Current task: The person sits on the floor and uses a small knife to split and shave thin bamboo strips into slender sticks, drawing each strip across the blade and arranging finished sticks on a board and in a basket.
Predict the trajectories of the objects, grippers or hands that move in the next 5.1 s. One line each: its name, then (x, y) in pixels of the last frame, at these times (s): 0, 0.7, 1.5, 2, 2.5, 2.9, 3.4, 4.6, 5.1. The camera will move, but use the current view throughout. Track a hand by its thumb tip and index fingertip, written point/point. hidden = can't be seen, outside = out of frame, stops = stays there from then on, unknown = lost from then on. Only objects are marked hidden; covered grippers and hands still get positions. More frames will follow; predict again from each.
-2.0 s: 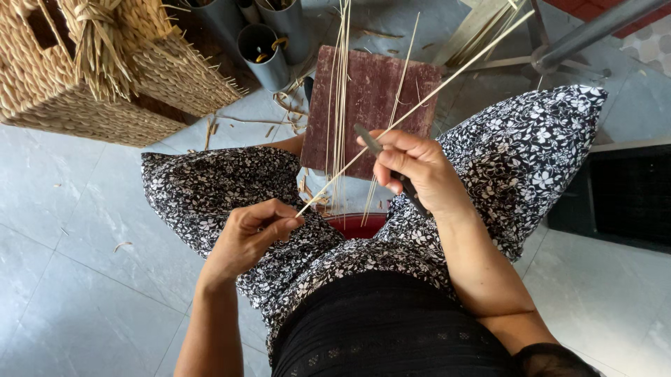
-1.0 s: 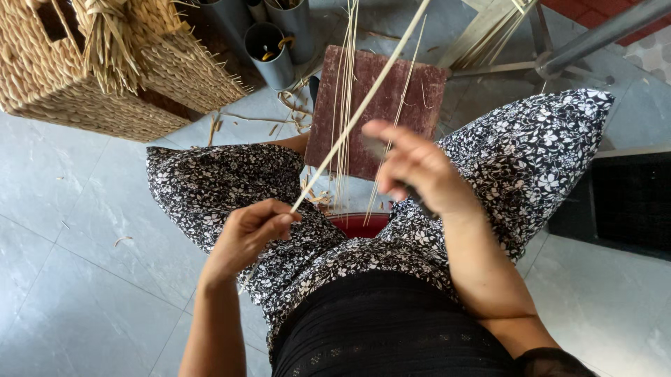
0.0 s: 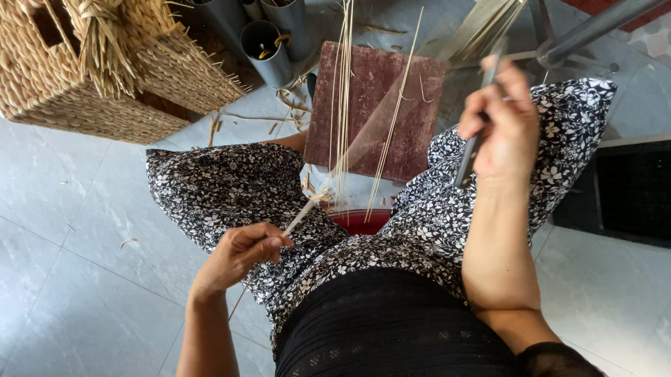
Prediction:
small black-handled knife: (481, 113) (369, 187) (403, 166) (391, 175) (381, 175) (405, 163) (438, 143) (391, 171) (384, 170)
thin bamboo strip: (341, 168) (312, 141) (346, 149) (363, 136) (353, 156) (346, 175) (327, 197) (365, 141) (379, 140)
left hand: (278, 239)/(288, 244) (303, 146)/(303, 141) (295, 167)/(297, 149) (330, 175)/(327, 169) (329, 188)/(328, 192) (319, 204)/(318, 209) (301, 220)/(302, 222) (346, 166)/(350, 167) (356, 172)/(357, 174)
right hand: (492, 83)/(495, 59) (358, 174)/(336, 146) (395, 153)/(378, 129) (377, 161)/(356, 134) (372, 163)/(354, 147) (398, 146)/(383, 129) (439, 118)/(425, 103) (388, 160)/(367, 130) (381, 164)/(365, 154)

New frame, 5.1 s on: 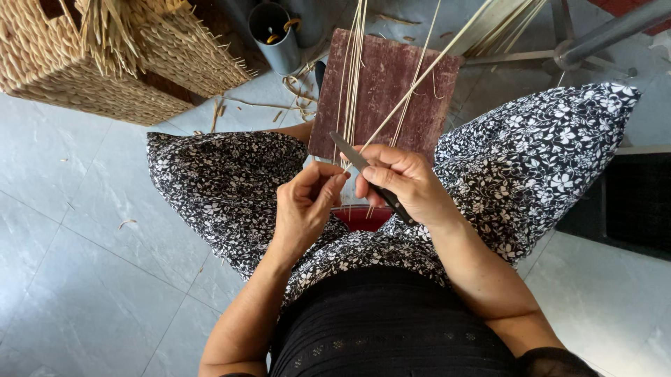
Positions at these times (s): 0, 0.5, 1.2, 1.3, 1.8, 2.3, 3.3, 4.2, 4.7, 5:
small black-handled knife: (371, 177) (397, 165) (450, 140) (451, 139) (442, 139) (436, 142) (436, 82) (404, 86) (394, 7) outside
thin bamboo strip: (367, 145) (355, 168) (318, 210) (319, 211) (296, 181) (346, 162) (410, 59) (239, 21) outside outside
left hand: (341, 178)/(343, 179) (328, 196)/(330, 199) (303, 223)/(306, 223) (306, 224)/(308, 226) (278, 204)/(284, 203) (321, 186)/(327, 188) outside/(398, 1) outside outside outside
right hand: (368, 171)/(351, 159) (397, 151)/(382, 138) (457, 122)/(445, 103) (459, 123)/(447, 105) (444, 126)/(430, 102) (434, 114)/(421, 108) (417, 89)/(411, 87) (388, 91)/(386, 96) outside outside

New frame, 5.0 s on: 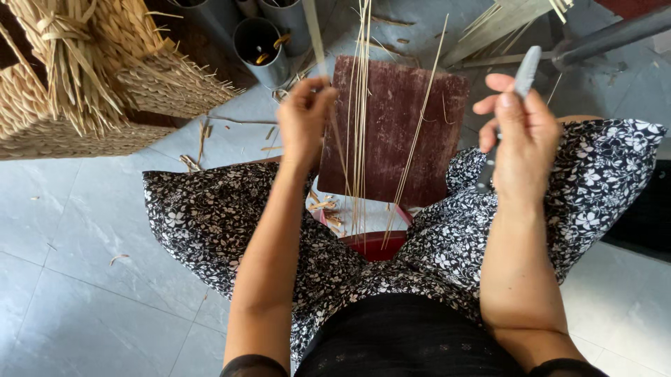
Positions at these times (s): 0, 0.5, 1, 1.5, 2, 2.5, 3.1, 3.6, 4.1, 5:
small black-handled knife: (507, 119) (541, 126) (614, 168) (609, 186) (496, 211) (531, 210) (592, 205) (526, 202) (593, 148) (552, 154)
thin bamboo strip: (327, 94) (398, 121) hidden hidden hidden hidden hidden hidden hidden hidden
thin bamboo strip: (417, 130) (417, 130) (470, 154) (475, 173) (489, 189) (491, 210) (417, 196) (518, 186) (496, 185) (532, 151)
left hand: (336, 82)/(333, 72) (409, 125)/(395, 122) (469, 171)/(457, 173) (472, 185)/(468, 175) (465, 223)/(463, 220) (425, 260)/(425, 255) (388, 258)/(390, 252) (480, 223)/(478, 218) (444, 223)/(442, 218) (488, 191)/(483, 186)
right hand: (507, 94)/(495, 81) (545, 105)/(536, 84) (633, 149)/(632, 134) (623, 175)/(619, 154) (493, 211)/(482, 190) (531, 200)/(522, 184) (605, 185)/(595, 167) (525, 192)/(512, 181) (601, 133)/(600, 125) (551, 142)/(543, 132)

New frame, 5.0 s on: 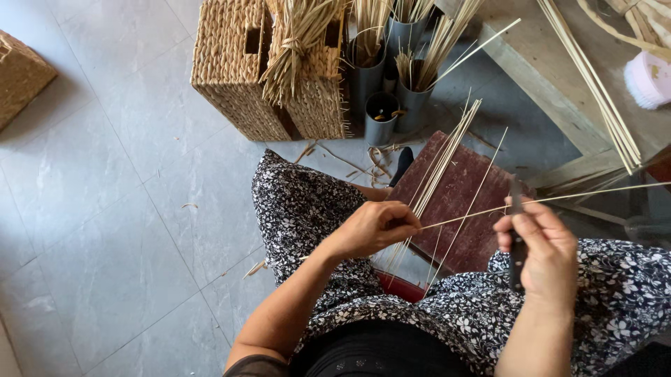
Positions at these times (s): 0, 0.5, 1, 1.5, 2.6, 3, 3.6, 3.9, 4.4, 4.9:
small black-handled knife: (517, 235) (578, 237) (449, 258) (455, 244) (466, 250) (504, 260) (473, 264) (441, 264) (493, 260) (559, 268)
thin bamboo strip: (488, 212) (368, 176) (369, 175) (426, 205) (383, 234) (371, 245) (384, 236) (418, 244) (412, 246) (382, 226)
left hand: (417, 233)/(416, 229) (343, 205)/(346, 202) (388, 185)/(387, 183) (410, 237)/(412, 232) (350, 237)/(354, 234) (342, 249)/(347, 245) (350, 244)/(356, 239) (380, 252)/(385, 250) (367, 252)/(371, 250) (345, 241)/(352, 240)
right hand: (518, 216)/(512, 202) (591, 221)/(594, 211) (448, 251)/(439, 224) (456, 231)/(455, 210) (473, 238)/(464, 222) (515, 246)/(508, 226) (479, 250)/(479, 217) (442, 255)/(434, 234) (501, 249)/(490, 230) (568, 257)/(572, 232)

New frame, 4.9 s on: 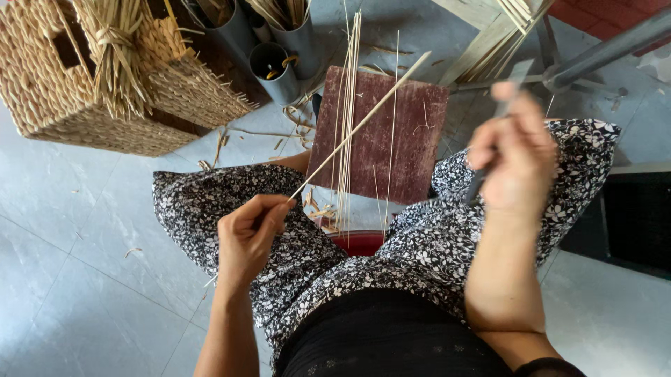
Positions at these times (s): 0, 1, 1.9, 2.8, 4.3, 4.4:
small black-handled knife: (497, 134) (405, 168) (413, 161) (463, 107) hidden hidden
thin bamboo strip: (315, 173) (373, 150) (374, 151) (413, 105) (361, 68) (346, 63)
left hand: (283, 207)/(291, 202) (334, 193)/(337, 188) (329, 197)/(334, 192) (381, 133)/(378, 127) (354, 81)/(352, 76) (344, 78)/(341, 74)
right hand: (502, 119)/(499, 90) (403, 156)/(400, 131) (417, 147)/(414, 126) (460, 90)/(450, 76) (468, 17)/(460, 8) unknown

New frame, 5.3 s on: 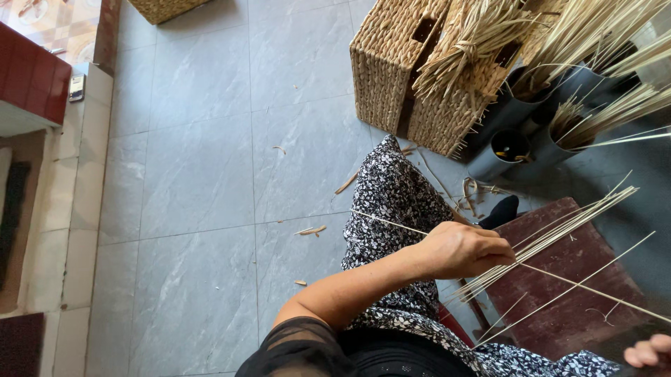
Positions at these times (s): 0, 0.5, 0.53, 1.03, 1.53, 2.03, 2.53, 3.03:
small black-handled knife: (627, 371) (592, 331) (578, 331) (608, 340) (523, 307) (534, 334) (607, 357) outside
thin bamboo strip: (521, 264) (530, 261) (531, 266) (530, 286) (521, 261) (531, 297) (522, 291) (495, 264)
left hand: (508, 265)/(511, 259) (509, 264)/(513, 256) (512, 270)/(516, 262) (519, 290)/(523, 282) (494, 263)/(498, 257) (519, 303)/(523, 293) (498, 289)/(501, 282) (472, 269)/(475, 260)
right hand: outside (599, 310)/(601, 282) (587, 307)/(590, 281) (619, 310)/(616, 295) outside (539, 310)/(536, 291) (627, 339)/(627, 331) outside

